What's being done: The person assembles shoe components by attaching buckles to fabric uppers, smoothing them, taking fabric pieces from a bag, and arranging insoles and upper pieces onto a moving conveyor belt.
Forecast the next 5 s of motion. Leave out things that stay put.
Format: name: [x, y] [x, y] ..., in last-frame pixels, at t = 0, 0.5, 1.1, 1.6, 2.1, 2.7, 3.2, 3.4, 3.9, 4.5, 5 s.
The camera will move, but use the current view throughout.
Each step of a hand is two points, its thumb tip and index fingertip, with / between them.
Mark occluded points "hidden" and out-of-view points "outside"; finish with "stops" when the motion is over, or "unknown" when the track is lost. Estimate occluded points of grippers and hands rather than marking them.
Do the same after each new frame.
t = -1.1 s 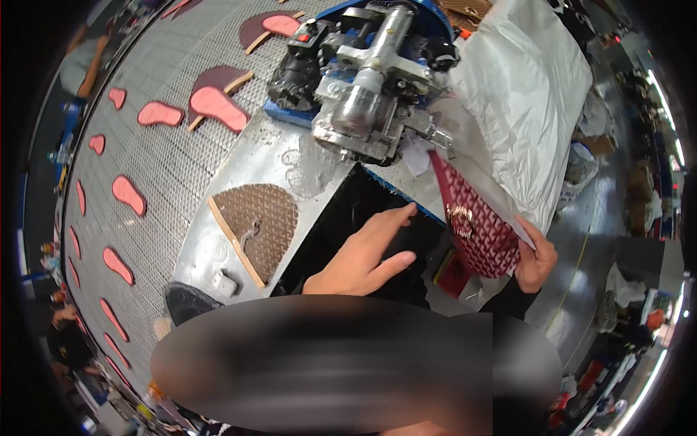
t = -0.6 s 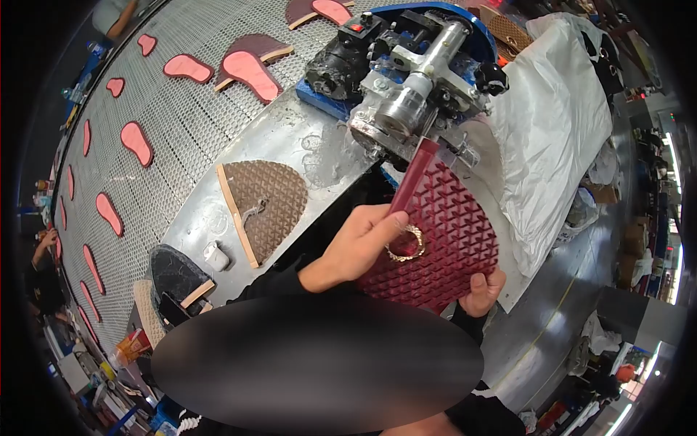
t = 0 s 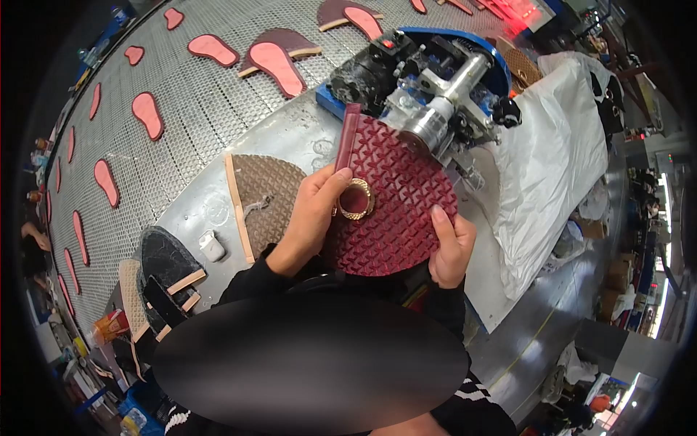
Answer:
burgundy woven upper with gold buckle: [390, 202] [382, 205] [357, 178] [227, 93] [141, 19] [239, 45] stops
pink insole with burgundy edge: [213, 50] [213, 50] [213, 50] [213, 50] [213, 50] [240, 31] [245, 34] [229, 15] outside [257, 75] [257, 75]
large white plastic bag: [547, 169] [547, 169] [547, 169] [547, 169] [547, 169] [547, 169] [547, 169] [547, 169] [547, 169] [547, 169] [562, 191]
left hand: [346, 170]/[361, 180] [345, 228]/[374, 230] [349, 215]/[385, 211] [197, 142]/[207, 121] [156, 55]/[156, 49] [242, 27]/[215, 29] [247, 23]/[207, 20] [243, 12]/[203, 19] outside [246, 94]/[215, 66] [329, 203]/[330, 159]
right hand: [438, 212]/[426, 213] [443, 194]/[427, 215] [436, 205]/[422, 209] [435, 204]/[422, 209] [435, 205]/[422, 210] [435, 206]/[425, 211] [428, 238]/[441, 226] [437, 228]/[441, 217] [435, 208]/[426, 213] [476, 215]/[477, 204] [552, 173]/[580, 166]

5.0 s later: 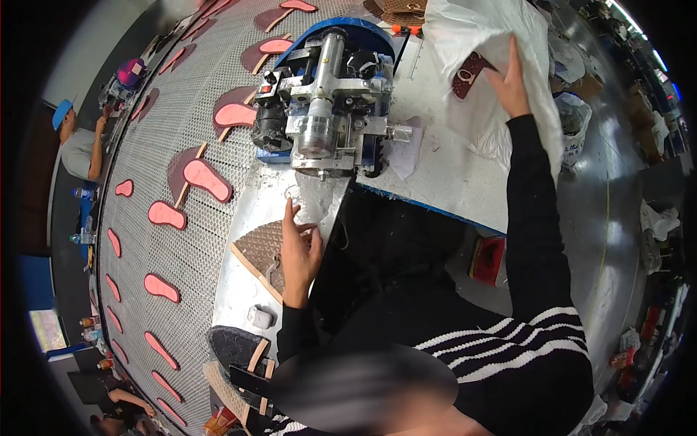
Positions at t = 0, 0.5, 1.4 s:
burgundy woven upper with gold buckle: [470, 74] [459, 88] [470, 102]
large white plastic bag: [495, 82] [491, 74] [467, 57]
right hand: [489, 69]/[507, 43] [465, 96]/[464, 77] [514, 110]/[517, 108]

